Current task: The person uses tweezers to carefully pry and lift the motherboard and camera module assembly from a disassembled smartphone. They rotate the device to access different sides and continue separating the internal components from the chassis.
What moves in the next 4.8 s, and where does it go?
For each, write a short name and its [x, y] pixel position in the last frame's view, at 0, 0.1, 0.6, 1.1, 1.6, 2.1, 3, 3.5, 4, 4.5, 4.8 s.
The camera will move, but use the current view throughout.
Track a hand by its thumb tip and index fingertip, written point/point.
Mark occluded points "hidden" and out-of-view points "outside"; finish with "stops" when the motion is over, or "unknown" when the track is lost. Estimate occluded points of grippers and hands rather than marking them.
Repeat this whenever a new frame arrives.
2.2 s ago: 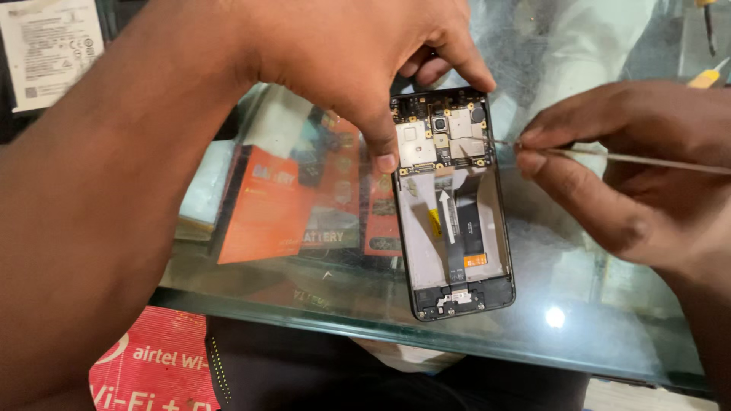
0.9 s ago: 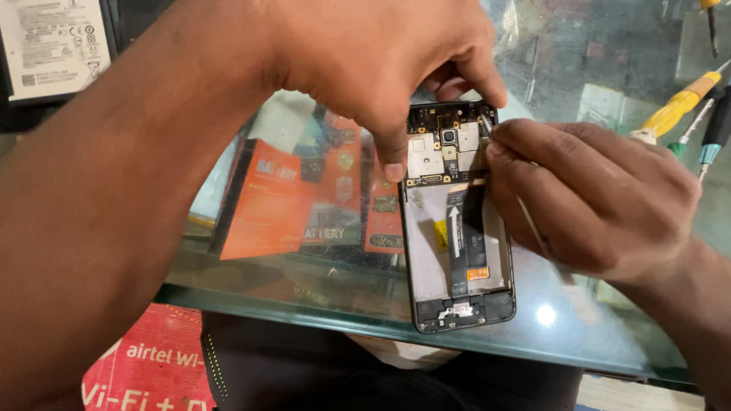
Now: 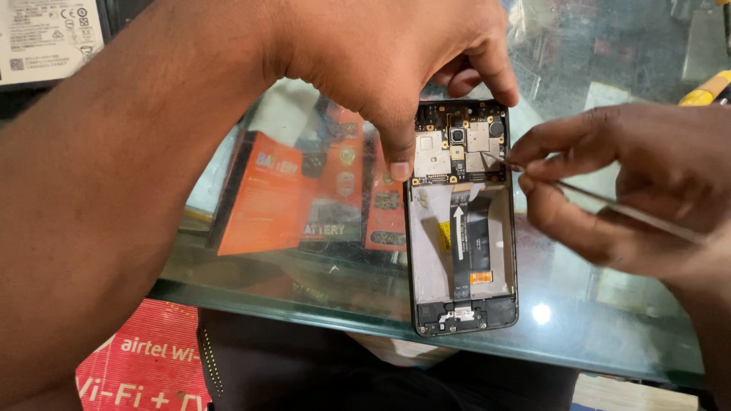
metal tweezers: [594, 196] [621, 161] [623, 103] [635, 216] [589, 277] [586, 285] [651, 250] [661, 278] [679, 266] [683, 287] [698, 299]
left hand: [386, 174]/[505, 97] [394, 182]/[517, 103] [393, 184]/[507, 131] [394, 182]/[521, 101] [384, 176]/[514, 99] [378, 185]/[510, 97] [374, 184]/[520, 102] [384, 175]/[505, 98] [419, 163]/[419, 125] [438, 173]/[454, 124] [443, 172]/[462, 126]
right hand: [519, 164]/[540, 158] [526, 150]/[543, 143] [534, 119]/[564, 128] [530, 195]/[543, 177] [514, 200]/[564, 211] [503, 199]/[550, 208] [535, 190]/[564, 194] [525, 221]/[561, 220] [559, 212]/[580, 207] [557, 219]/[590, 224] [559, 224]/[590, 227]

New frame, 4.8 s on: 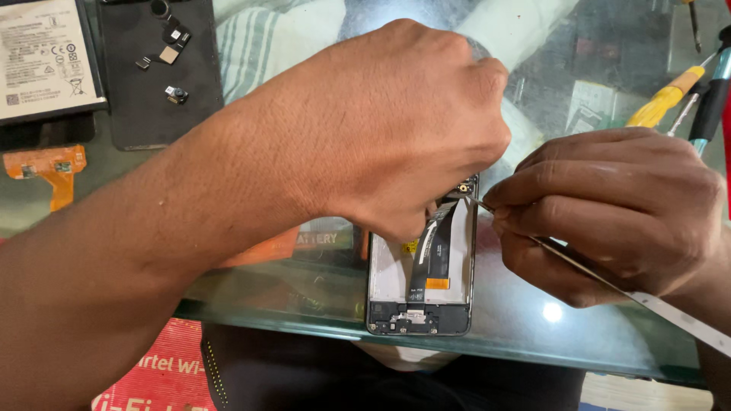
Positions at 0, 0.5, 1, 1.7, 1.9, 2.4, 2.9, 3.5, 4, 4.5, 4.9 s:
opened smartphone chassis with motherboard: [425, 221] [421, 224] [422, 225] [427, 228] [428, 228] [430, 228] [434, 228] [434, 228] [443, 227] stops
metal tweezers: [603, 276] [594, 227] [606, 167] [580, 162] [583, 158] [584, 157] [577, 138] [572, 103] [597, 109] [559, 302] [496, 304]
left hand: [401, 180]/[413, 139] [392, 187]/[444, 120] [336, 184]/[445, 125] [346, 197]/[441, 122] [346, 196]/[442, 122] [348, 197]/[442, 122] [351, 201]/[440, 122] [350, 202]/[442, 120] [356, 201]/[443, 120] [360, 197]/[442, 118] [359, 203]/[451, 113]
right hand: [496, 220]/[519, 221] [508, 204]/[518, 193] [522, 143]/[540, 142] [517, 143]/[523, 140] [519, 136]/[523, 134] [511, 130]/[516, 137] [505, 123]/[500, 126] [527, 96]/[509, 100] [545, 94]/[547, 100] [463, 265]/[461, 246] [431, 275]/[436, 250]

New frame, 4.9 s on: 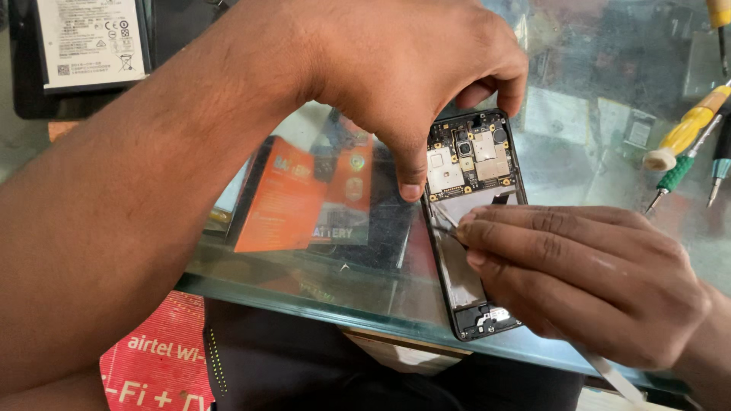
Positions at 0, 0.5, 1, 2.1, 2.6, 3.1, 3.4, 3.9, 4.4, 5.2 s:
opened smartphone chassis with motherboard: [479, 223] [478, 221] [477, 221] [478, 216] [465, 223] stops
metal tweezers: [543, 308] [541, 304] [544, 301] [549, 306] [632, 149] [645, 88] [668, 59] [663, 70] stops
left hand: [392, 195]/[497, 110] [390, 193]/[495, 108] [389, 193]/[490, 107] [383, 181]/[478, 97] [381, 164]/[498, 116] [428, 127]/[503, 81] [439, 166]/[474, 77] [403, 198]/[472, 91] [412, 193]/[470, 94] [424, 198]/[465, 90]
right hand: [470, 274]/[478, 247] [469, 266]/[488, 246] [466, 259]/[486, 240] [458, 260]/[490, 252] [558, 132]/[578, 114] [590, 97]/[606, 83] [628, 74]/[651, 57] [583, 76]/[602, 69] [583, 72]/[603, 68] [564, 72]/[587, 82]

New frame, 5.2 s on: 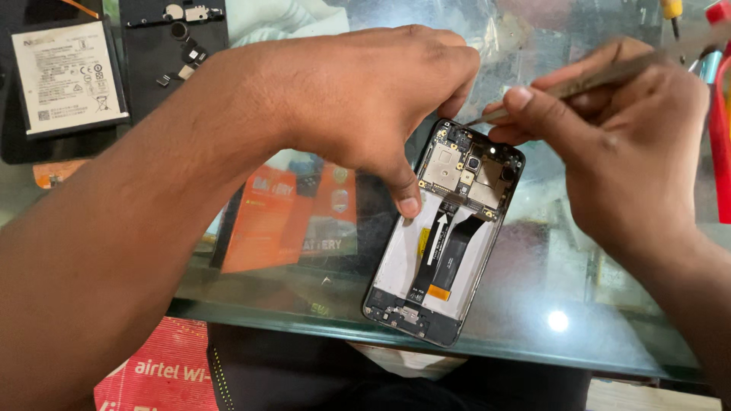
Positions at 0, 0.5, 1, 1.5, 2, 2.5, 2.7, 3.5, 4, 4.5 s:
metal tweezers: [600, 78] [593, 120] [586, 142] [574, 65] [589, 81] [588, 86] [565, 68] [593, 104] [585, 157] [584, 153]
right hand: [516, 87]/[539, 94] [512, 113]/[555, 105] [498, 130]/[541, 126] [511, 76]/[533, 83] [518, 87]/[548, 91] [506, 99]/[535, 102] [512, 74]/[530, 80] [526, 108]/[561, 104] [497, 142]/[524, 132] [500, 132]/[527, 130]

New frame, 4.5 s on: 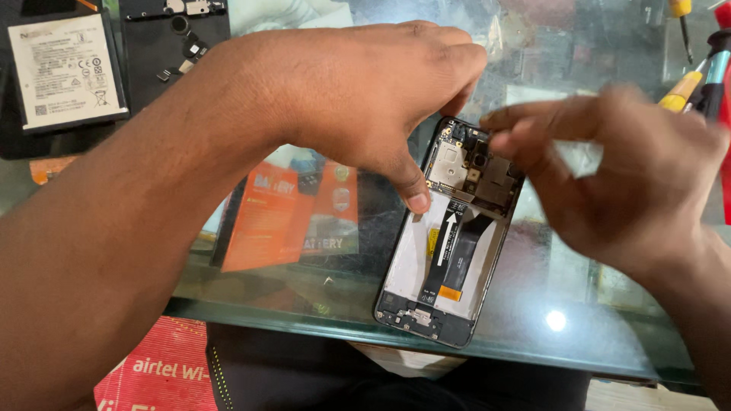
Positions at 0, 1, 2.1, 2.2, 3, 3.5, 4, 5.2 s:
opened smartphone chassis with motherboard: [455, 231] [456, 229] [457, 232] [458, 234] [463, 220] [505, 175] [516, 145] [495, 167]
metal tweezers: [600, 145] [569, 53] [636, 29] [682, 10] [598, 165] [710, 107] [717, 103] [697, 116]
left hand: [414, 209]/[440, 105] [415, 207]/[439, 102] [414, 209]/[439, 102] [425, 203]/[449, 100] [443, 188]/[459, 99] [515, 151]/[554, 61] [571, 68]/[526, 68] [487, 144]/[515, 47]
right hand: [510, 124]/[539, 121] [526, 64]/[537, 102] [585, 36]/[572, 48] [630, 17]/[591, 26] [512, 198]/[530, 104] [563, 116]/[564, 60] [605, 67]/[598, 29] [583, 85]/[563, 51]

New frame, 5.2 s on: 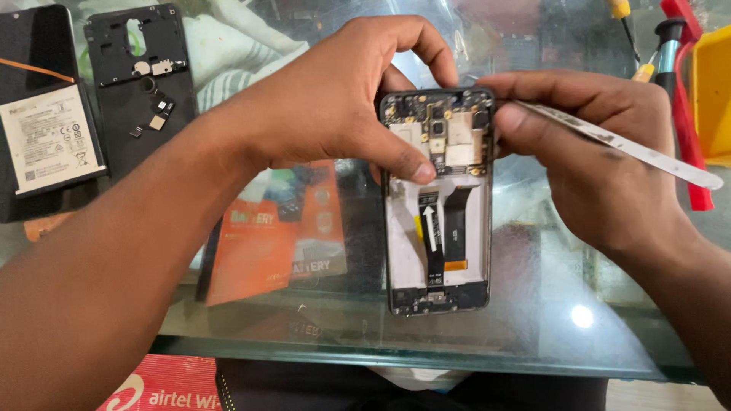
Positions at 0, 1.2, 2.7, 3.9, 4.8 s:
opened smartphone chassis with motherboard: [439, 200] [407, 201] [404, 217] [411, 221] [385, 250]
metal tweezers: [611, 139] [552, 175] [470, 316] [511, 264] [484, 311]
left hand: [422, 182]/[439, 92] [386, 172]/[373, 119] [411, 170]/[386, 135] [386, 157]/[420, 124] [405, 113]/[357, 130]
right hand: [507, 118]/[489, 88] [473, 142]/[473, 107] [464, 262]/[444, 239] [461, 221]/[462, 221] [426, 326]/[420, 268]

